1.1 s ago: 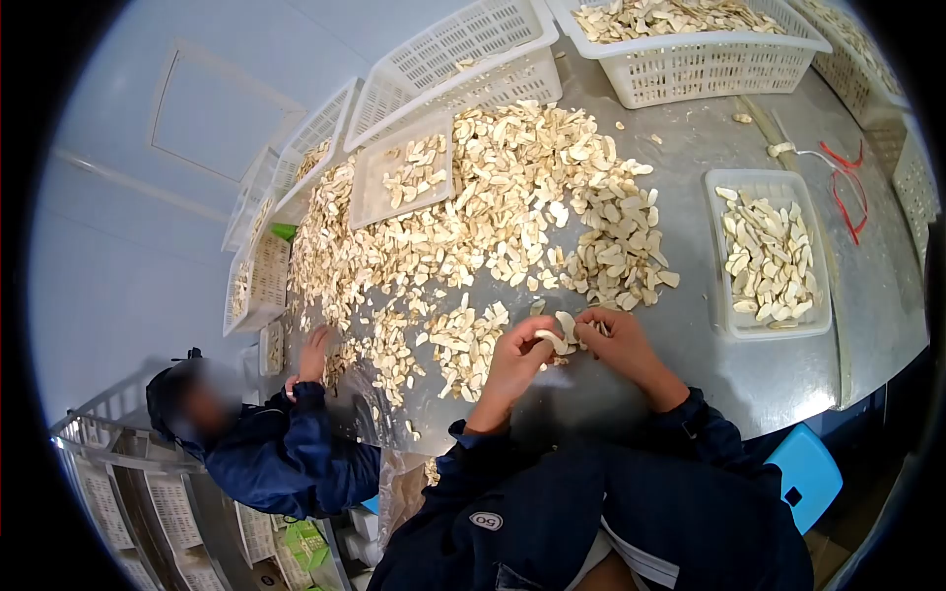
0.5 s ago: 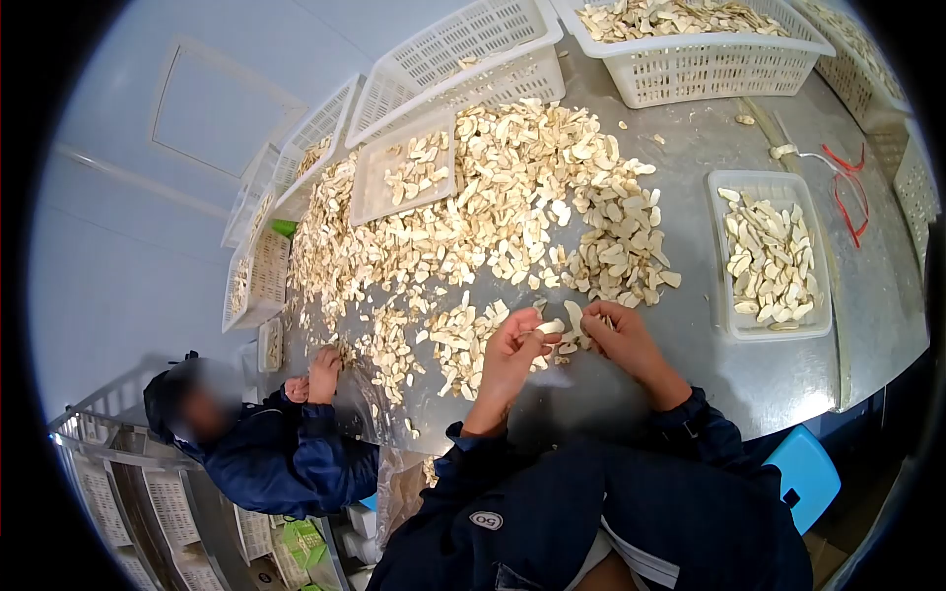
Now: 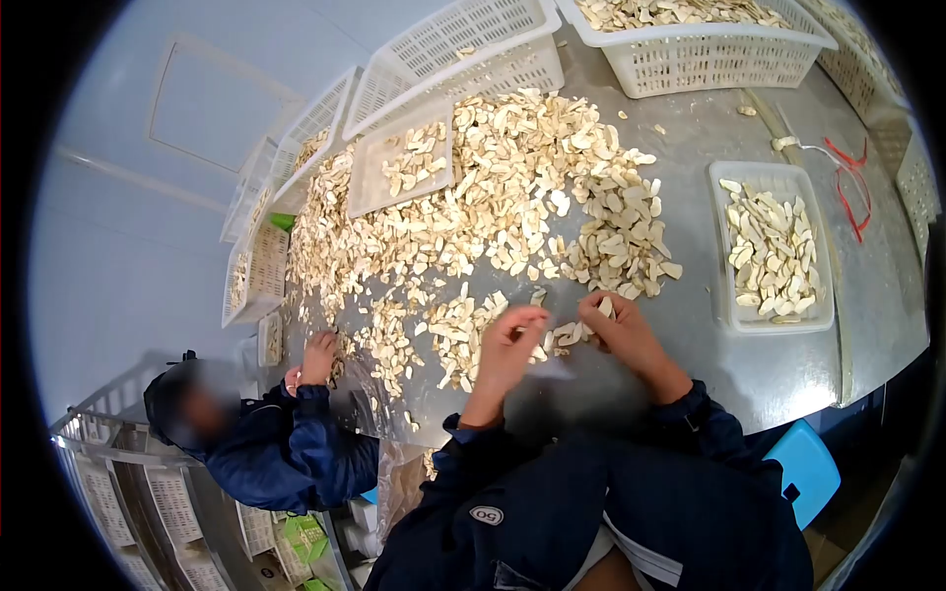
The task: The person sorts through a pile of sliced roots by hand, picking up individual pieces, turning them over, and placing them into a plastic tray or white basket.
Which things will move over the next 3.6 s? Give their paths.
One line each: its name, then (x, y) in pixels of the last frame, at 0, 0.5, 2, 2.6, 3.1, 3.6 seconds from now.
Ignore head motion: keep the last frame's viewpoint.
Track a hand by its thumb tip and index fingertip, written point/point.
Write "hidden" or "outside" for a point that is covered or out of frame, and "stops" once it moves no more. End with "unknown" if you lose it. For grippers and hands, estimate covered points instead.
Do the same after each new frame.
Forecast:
small bunch of root slices: (606, 309) (615, 318) (602, 324) (695, 278) hidden hidden
left hand: (539, 320)/(545, 314) (523, 320)/(522, 310) (542, 293)/(540, 284) (576, 281)/(575, 263) (506, 312)/(511, 307) (550, 353)/(559, 351)
right hand: (584, 309)/(582, 317) (611, 286)/(600, 286) (591, 297)/(582, 311) (703, 247)/(690, 251) (678, 266)/(680, 247) (593, 315)/(592, 306)

